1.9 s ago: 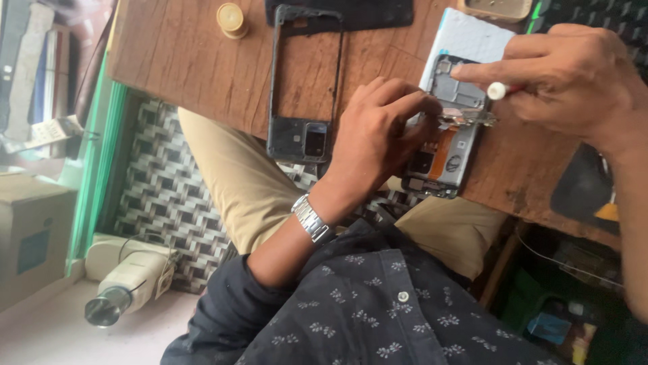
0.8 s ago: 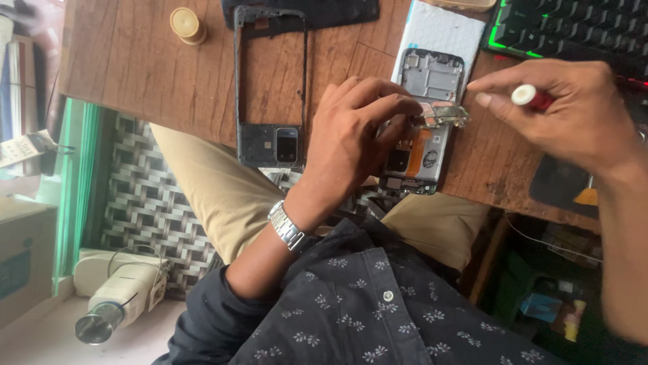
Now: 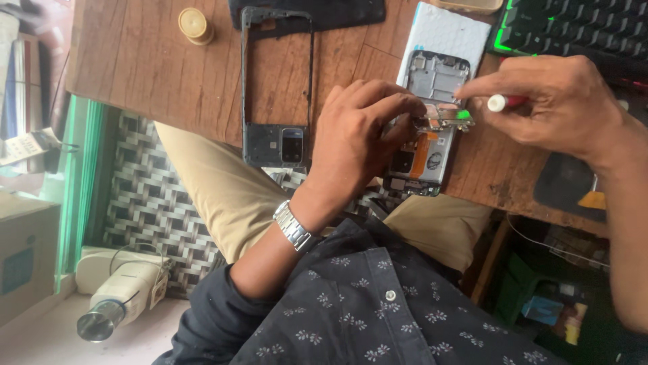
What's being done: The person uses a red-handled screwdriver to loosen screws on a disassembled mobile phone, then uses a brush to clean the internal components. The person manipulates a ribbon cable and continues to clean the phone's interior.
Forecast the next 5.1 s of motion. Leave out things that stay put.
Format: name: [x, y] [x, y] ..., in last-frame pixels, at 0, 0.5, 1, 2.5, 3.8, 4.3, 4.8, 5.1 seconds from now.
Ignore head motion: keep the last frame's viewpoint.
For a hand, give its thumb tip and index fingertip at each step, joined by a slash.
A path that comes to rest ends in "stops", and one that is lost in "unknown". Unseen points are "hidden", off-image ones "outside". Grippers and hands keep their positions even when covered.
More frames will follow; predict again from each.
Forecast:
red-handled screwdriver: [504, 102] [493, 107] [596, 45] [560, 47] [540, 41] [533, 37] stops
phone circuit board: [446, 118] [443, 119] [443, 119] [459, 92] [462, 76] [455, 73] stops
opened phone body: [428, 127] [428, 127] [428, 127] [438, 109] [439, 95] [433, 90] stops
left hand: [408, 121]/[416, 109] [407, 124]/[415, 111] [408, 122]/[416, 111] [421, 120]/[433, 100] [414, 100]/[435, 80] [409, 98]/[428, 75] [409, 101]/[427, 79] [409, 101]/[428, 81]
right hand: [481, 113]/[456, 99] [481, 116]/[457, 103] [611, 62]/[578, 73] [495, 53]/[514, 43] [481, 41]/[493, 43] [469, 42]/[486, 38] [469, 44]/[486, 41] [469, 43]/[485, 44]

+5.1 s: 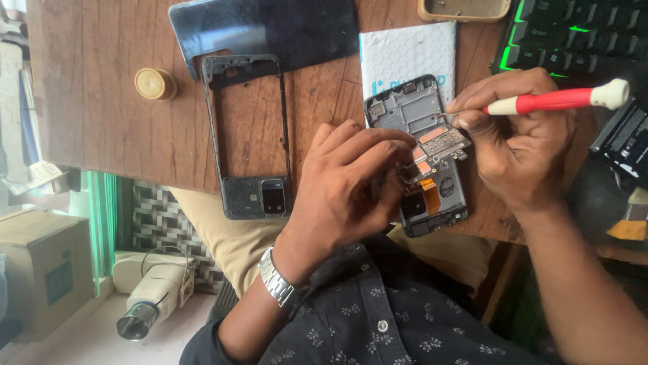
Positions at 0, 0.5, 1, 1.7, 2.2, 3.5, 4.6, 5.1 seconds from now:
red-handled screwdriver: [537, 102] [532, 110] [533, 114] [534, 117] [531, 118] [527, 121] [527, 124] [509, 102]
phone circuit board: [437, 149] [438, 154] [440, 160] [439, 161] [437, 162] [436, 166] [438, 167] [429, 168]
opened phone body: [417, 157] [422, 165] [424, 171] [421, 173] [419, 173] [419, 177] [421, 180] [411, 179]
left hand: [387, 174]/[406, 156] [393, 179]/[409, 162] [396, 183]/[412, 166] [394, 186]/[410, 169] [393, 189]/[408, 171] [395, 189]/[408, 172] [398, 190]/[409, 173] [385, 188]/[401, 169]
right hand: [458, 102]/[479, 101] [457, 107]/[478, 106] [459, 113]/[480, 113] [457, 113]/[479, 114] [454, 116]/[476, 116] [452, 117]/[474, 124] [457, 122]/[475, 124] [449, 102]/[462, 89]

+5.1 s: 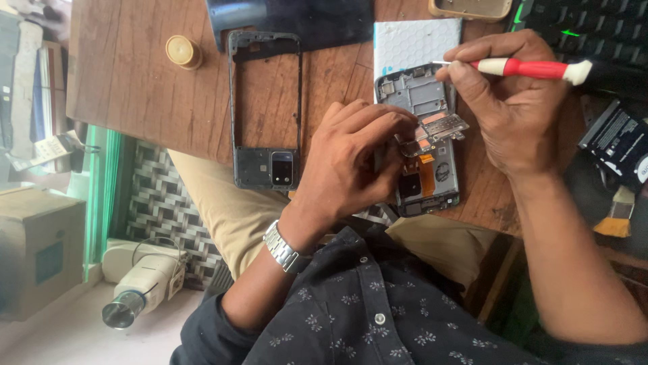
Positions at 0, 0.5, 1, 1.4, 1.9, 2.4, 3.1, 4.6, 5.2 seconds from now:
red-handled screwdriver: [518, 68] [519, 70] [528, 69] [526, 70] [526, 72] [519, 74] [517, 75] [511, 99] [503, 99]
left hand: [392, 153]/[410, 130] [397, 159]/[408, 135] [400, 159]/[411, 134] [400, 161]/[411, 135] [400, 162]/[410, 137] [402, 164]/[411, 141] [402, 163]/[411, 137] [402, 162]/[413, 116] [402, 163]/[410, 117]
right hand: [461, 68]/[474, 55] [457, 71]/[472, 61] [462, 69]/[476, 63] [461, 69]/[476, 62] [462, 71]/[474, 64] [455, 74]/[466, 67] [454, 76]/[465, 69] [443, 89]/[457, 84] [443, 95]/[457, 88]

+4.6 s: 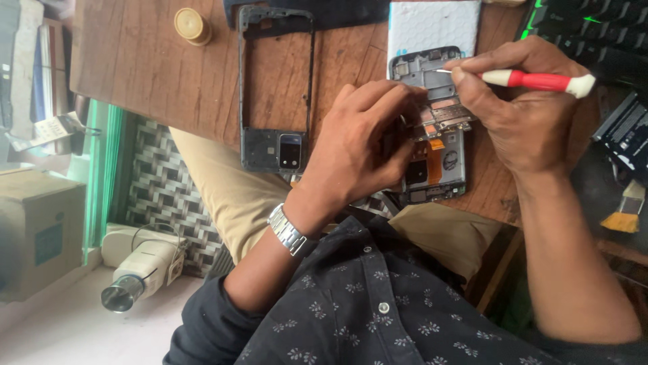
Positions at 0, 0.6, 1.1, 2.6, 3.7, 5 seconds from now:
red-handled screwdriver: [521, 79] [512, 79] [509, 76] [527, 80] stops
left hand: [409, 142]/[422, 95] [408, 144]/[419, 96] [408, 144]/[415, 98] [408, 139]/[408, 109] [407, 141]/[406, 114] [405, 142]/[403, 115]
right hand: [453, 67]/[467, 63] [453, 75]/[467, 69] [445, 75]/[462, 66] [457, 87]/[471, 81] [463, 92]/[475, 88] [465, 91]/[472, 86]

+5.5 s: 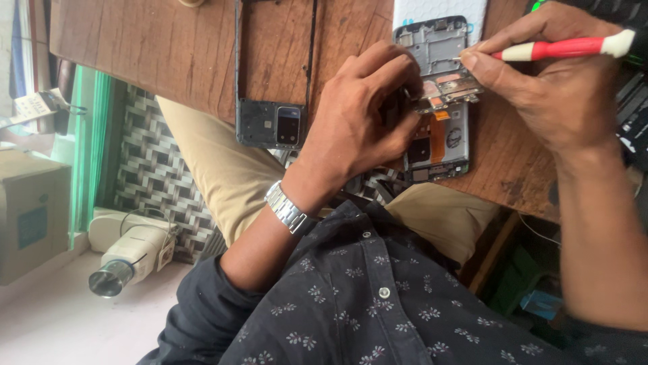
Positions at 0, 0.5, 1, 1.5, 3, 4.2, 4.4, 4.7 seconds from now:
red-handled screwdriver: [547, 50] [548, 50] [551, 51] [525, 55] [550, 35] [509, 123] stops
yellow-bristled brush: hidden hidden hidden hidden hidden [624, 200] [625, 193] [645, 200]
phone circuit board: [449, 90] [449, 90] [448, 93] [440, 97] [440, 98] [447, 121] stops
opened phone body: [435, 101] [435, 101] [434, 104] [431, 106] [430, 108] [429, 125] stops
left hand: [413, 112]/[412, 83] [413, 112]/[413, 82] [413, 114]/[410, 88] [410, 116]/[407, 93] [413, 113]/[409, 88] [407, 135]/[418, 119] [409, 136]/[420, 118] [407, 133]/[412, 121]
right hand: [478, 59]/[487, 58] [480, 59]/[491, 57] [482, 60]/[493, 56] [464, 61]/[474, 59] [467, 57]/[479, 54] [647, 202]/outside [606, 198]/[642, 184] [617, 229]/[637, 212]

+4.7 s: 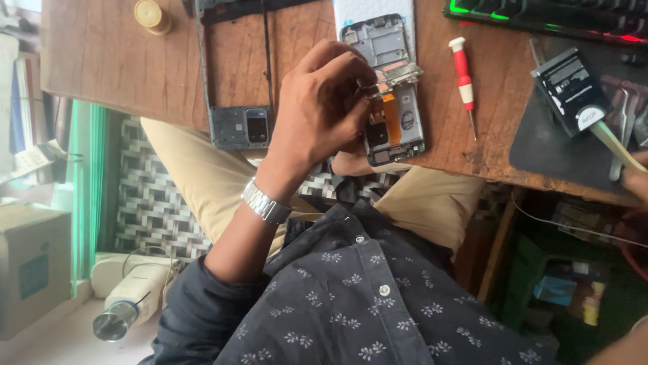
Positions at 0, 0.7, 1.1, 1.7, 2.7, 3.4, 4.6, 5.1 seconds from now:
yellow-bristled brush: [618, 148] [505, 12] [412, 12] outside outside outside [428, 5] outside
right hand: [599, 181]/[614, 162] [480, 42]/[479, 31] [401, 25]/[398, 22] [419, 13]/[415, 15] [416, 36]/[412, 29] [401, 32]/[400, 20] [420, 5]/[421, 2] [387, 21]/[393, 10]

